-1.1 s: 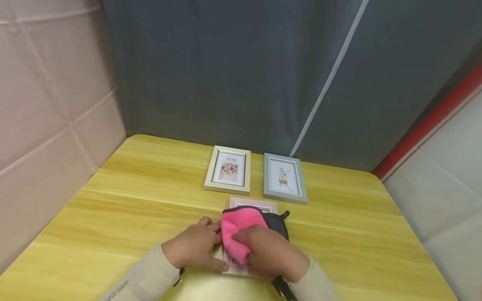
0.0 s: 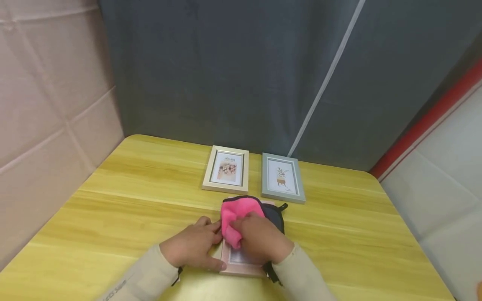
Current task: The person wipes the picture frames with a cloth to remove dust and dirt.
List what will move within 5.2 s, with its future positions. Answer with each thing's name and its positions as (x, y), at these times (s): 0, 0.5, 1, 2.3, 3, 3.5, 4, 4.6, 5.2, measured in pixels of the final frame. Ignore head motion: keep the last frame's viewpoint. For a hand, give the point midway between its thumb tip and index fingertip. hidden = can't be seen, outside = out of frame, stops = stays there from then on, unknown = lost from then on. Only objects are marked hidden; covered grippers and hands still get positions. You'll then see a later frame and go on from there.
pink and dark gray cleaning cloth: (249, 219) (251, 217) (247, 252) (270, 252) (261, 248) (247, 253) (265, 252) (269, 251) (248, 252)
left hand: (225, 254) (224, 244) (223, 220) (228, 220) (227, 220) (227, 218) stops
right hand: (233, 239) (241, 230) (233, 279) (251, 283) (243, 278) (230, 288) (248, 278) (254, 277) (236, 281)

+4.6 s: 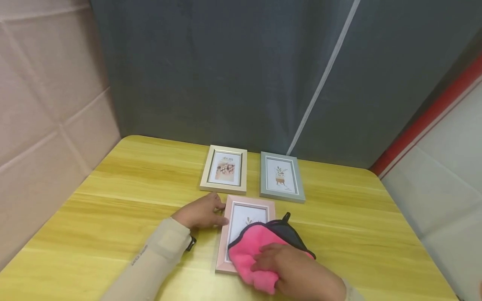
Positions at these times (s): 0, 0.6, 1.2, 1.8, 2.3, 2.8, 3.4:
pink and dark gray cleaning cloth: (267, 253) (246, 253) (270, 252) (254, 252) (256, 252) (272, 252) hidden
right hand: (252, 279) (234, 283) (257, 277) (239, 278) (242, 280) (261, 279) unknown

